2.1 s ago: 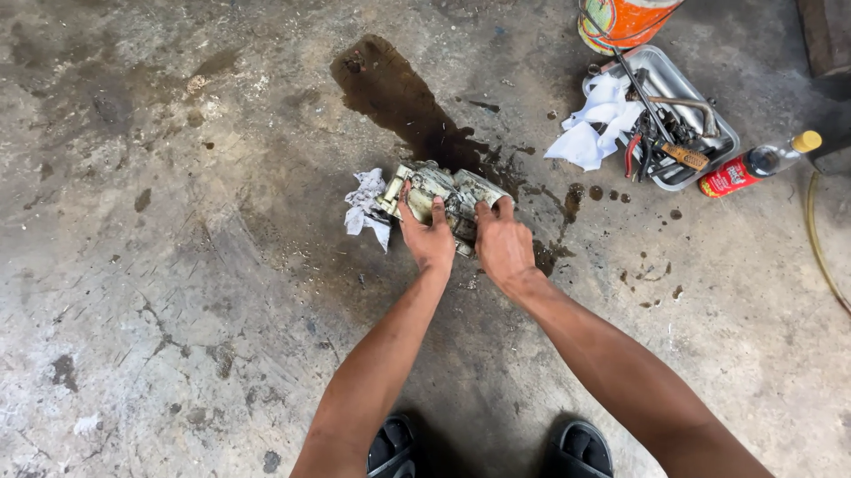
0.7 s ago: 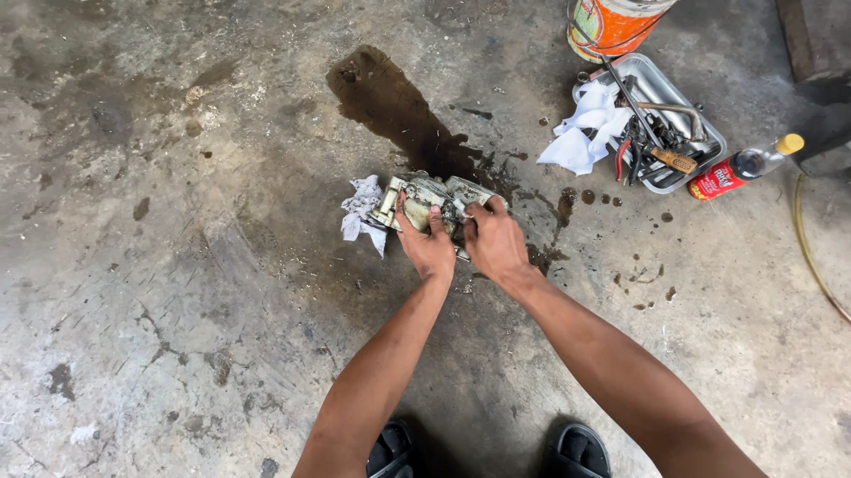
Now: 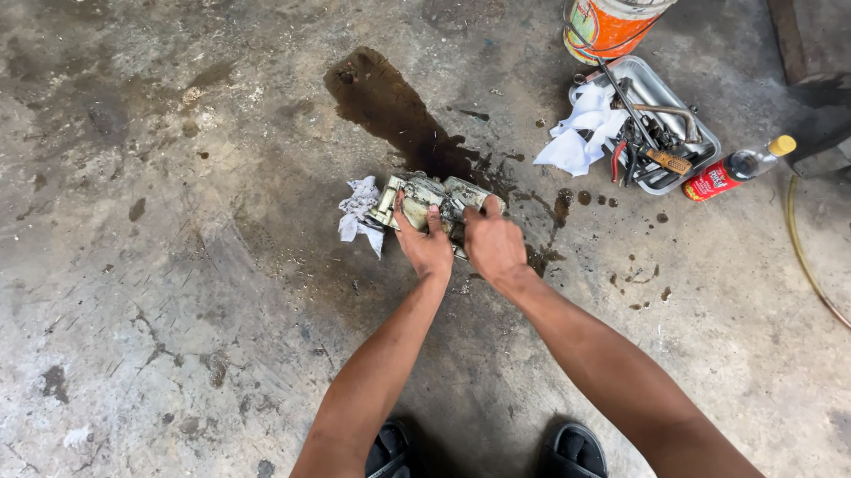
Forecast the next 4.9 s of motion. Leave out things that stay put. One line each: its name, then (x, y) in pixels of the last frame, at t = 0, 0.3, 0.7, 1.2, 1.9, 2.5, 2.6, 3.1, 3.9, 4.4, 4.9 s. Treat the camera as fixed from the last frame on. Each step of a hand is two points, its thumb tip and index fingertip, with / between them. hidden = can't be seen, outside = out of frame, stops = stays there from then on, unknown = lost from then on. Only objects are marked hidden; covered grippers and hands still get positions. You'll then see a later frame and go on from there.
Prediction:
grimy metal engine crankcase: (440, 211) (442, 209) (443, 209) (441, 208) (446, 205) (448, 203) (448, 204) (449, 204) (449, 204) (456, 213) (458, 228)
orange utility knife: hidden hidden hidden hidden hidden hidden hidden hidden hidden (505, 252) (508, 230)
left hand: (432, 206)/(400, 193) (436, 207)/(404, 193) (433, 204)/(402, 195) (435, 200)/(403, 194) (440, 200)/(410, 192) (441, 195)/(409, 187) (441, 196)/(410, 187) (445, 196)/(411, 191) (443, 195)/(409, 187) (457, 195)/(428, 177) (467, 199)/(455, 172)
right hand: (470, 229)/(467, 226) (471, 226)/(467, 220) (466, 225)/(466, 222) (466, 217)/(466, 215) (480, 223)/(473, 211) (469, 225)/(467, 216) (478, 221)/(474, 215) (472, 232)/(467, 216) (465, 221)/(462, 215) (476, 222)/(477, 220) (500, 210)/(498, 211)

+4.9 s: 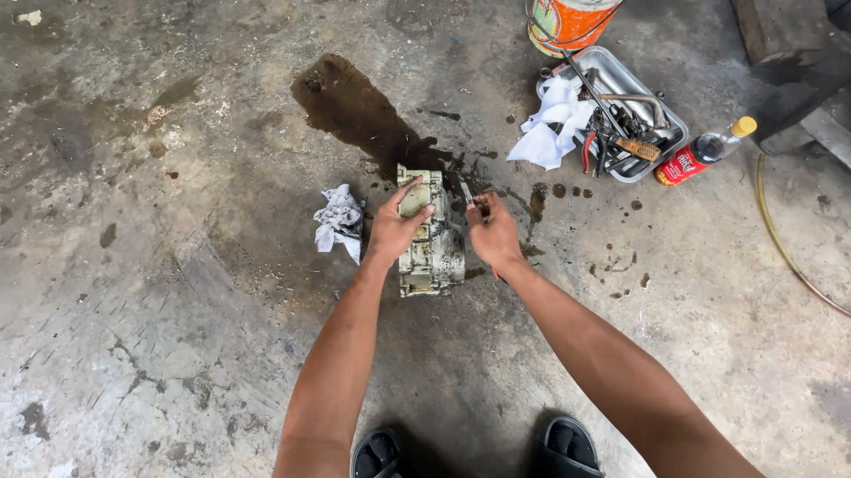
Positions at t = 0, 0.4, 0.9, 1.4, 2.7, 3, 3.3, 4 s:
grimy metal engine crankcase: (429, 232) (429, 232) (426, 241) (414, 255) (439, 239) (437, 240) (436, 234) (434, 227)
orange utility knife: (480, 230) (476, 260) (490, 244) hidden hidden hidden hidden (507, 220)
left hand: (436, 203)/(423, 176) (423, 209)/(402, 214) (432, 210)/(406, 207) (409, 210)/(391, 209) (445, 193)/(427, 190) (453, 207)/(435, 186) (442, 207)/(445, 185) (448, 207)/(440, 190)
right hand: (470, 211)/(469, 211) (472, 237)/(468, 239) (493, 221)/(486, 222) (452, 227)/(456, 223) (471, 231)/(457, 216) (466, 226)/(457, 204) (464, 210)/(461, 193) (473, 211)/(462, 209)

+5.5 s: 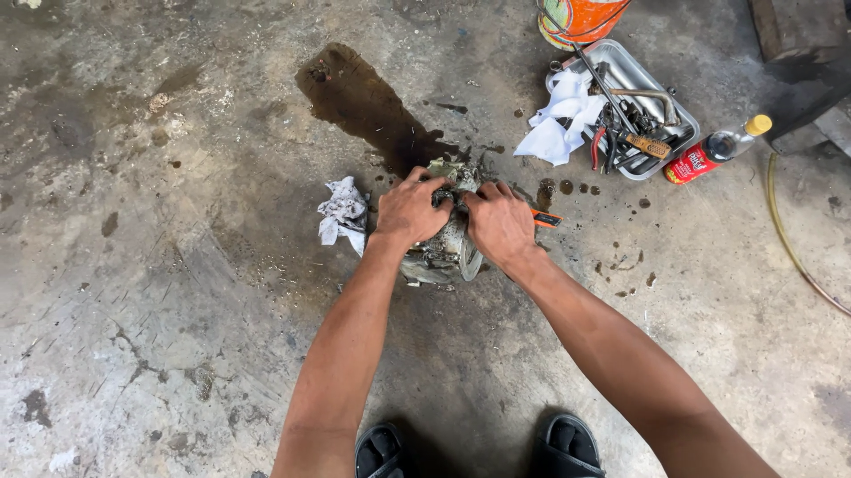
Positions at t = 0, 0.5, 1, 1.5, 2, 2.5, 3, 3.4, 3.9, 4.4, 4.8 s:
left hand: (452, 202)/(451, 186) (450, 202)/(450, 186) (450, 206)/(434, 183) (452, 204)/(434, 183) (462, 208)/(441, 184) (458, 204)/(446, 183) stops
right hand: (476, 207)/(466, 200) (474, 208)/(464, 200) (480, 214)/(476, 207) (479, 211)/(469, 204) (478, 200)/(476, 191) (484, 202)/(481, 194) (484, 203)/(480, 199) (481, 211)/(479, 208) (480, 210)/(479, 203) (481, 214)/(480, 211) (484, 217)/(480, 214)

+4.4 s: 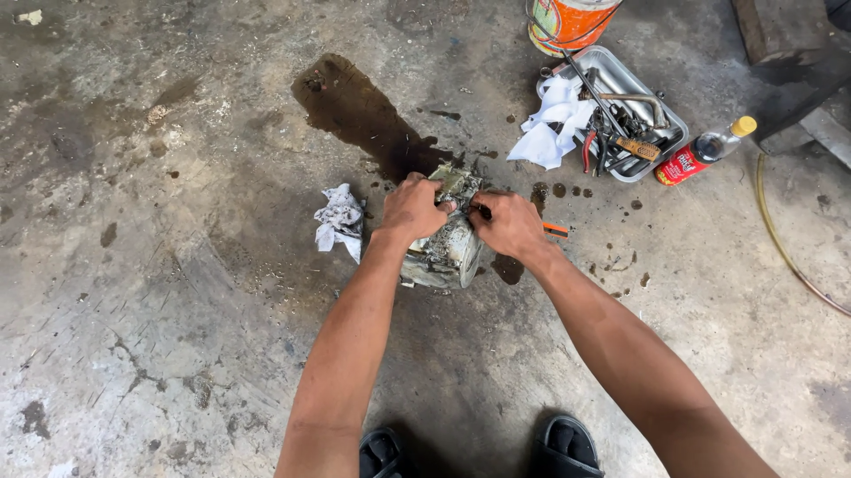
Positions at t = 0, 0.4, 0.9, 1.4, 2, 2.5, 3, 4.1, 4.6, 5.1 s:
orange utility knife: (524, 220) (525, 219) (524, 203) (523, 202) (525, 200) (527, 198) (527, 200) (504, 216) (500, 217) (507, 222)
left hand: (452, 209)/(441, 189) (451, 210)/(442, 190) (448, 207)/(438, 187) (446, 208)/(436, 189) (449, 207)/(439, 188) (451, 205)/(440, 185) (450, 208)/(440, 190) (432, 208)/(423, 189) stops
right hand: (475, 218)/(474, 215) (478, 221)/(474, 218) (476, 208)/(471, 208) (475, 210)/(474, 210) (473, 206)/(471, 201) (477, 203)/(473, 201) (479, 206)/(475, 209) (459, 213)/(463, 209) (453, 214)/(453, 215) (458, 217)/(456, 215)

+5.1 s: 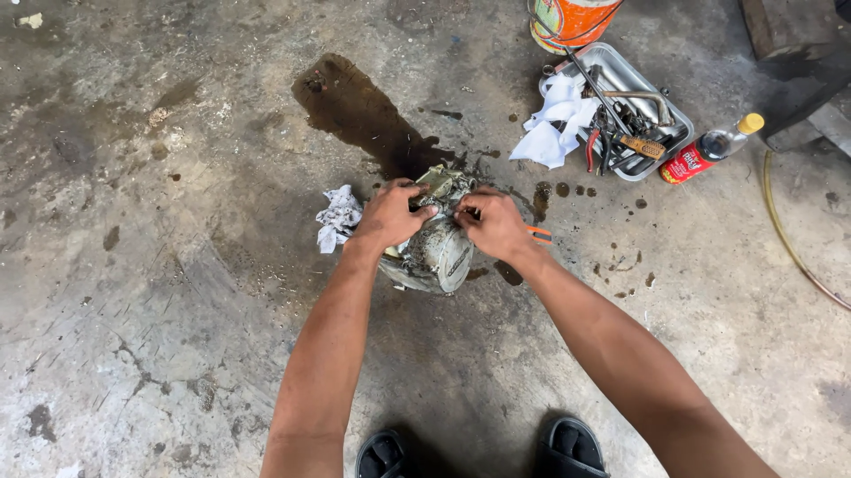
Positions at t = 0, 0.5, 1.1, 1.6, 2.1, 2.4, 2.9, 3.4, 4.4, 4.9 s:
grimy metal engine crankcase: (429, 231) (431, 231) (432, 229) (432, 230) (432, 230) (432, 231) (431, 231) (439, 228) (447, 230) (446, 229)
left hand: (430, 211)/(426, 191) (433, 210)/(426, 190) (436, 205)/(428, 187) (435, 206)/(428, 188) (435, 207)/(426, 190) (437, 208)/(425, 191) (434, 208)/(426, 190) (446, 204)/(434, 188) (460, 209)/(446, 190) (463, 212)/(449, 192)
right hand: (460, 219)/(458, 216) (466, 214)/(460, 213) (462, 217)/(460, 214) (462, 221)/(463, 216) (467, 215)/(463, 214) (463, 222)/(463, 220) (460, 212)/(461, 211) (472, 206)/(471, 203) (477, 209)/(474, 203) (478, 213)/(476, 209)

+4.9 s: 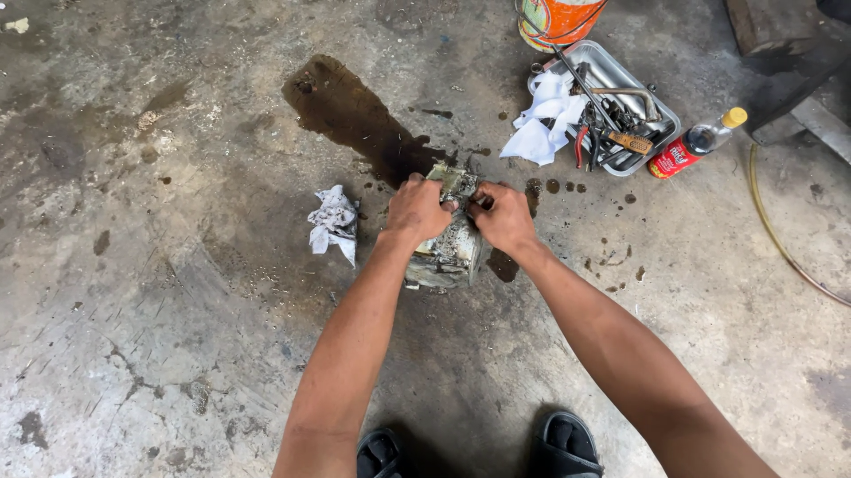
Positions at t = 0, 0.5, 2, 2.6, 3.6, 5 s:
orange utility knife: hidden hidden hidden hidden (512, 232) (504, 204)
left hand: (455, 209)/(441, 190) (437, 205)/(425, 172) (437, 230)/(405, 191) (446, 229)/(400, 174) (454, 258)/(404, 200) (461, 239)/(434, 193)
right hand: (470, 210)/(468, 206) (473, 218)/(467, 201) (470, 225)/(467, 221) (470, 222)/(468, 212) (464, 242)/(462, 237) (461, 231)/(464, 234)

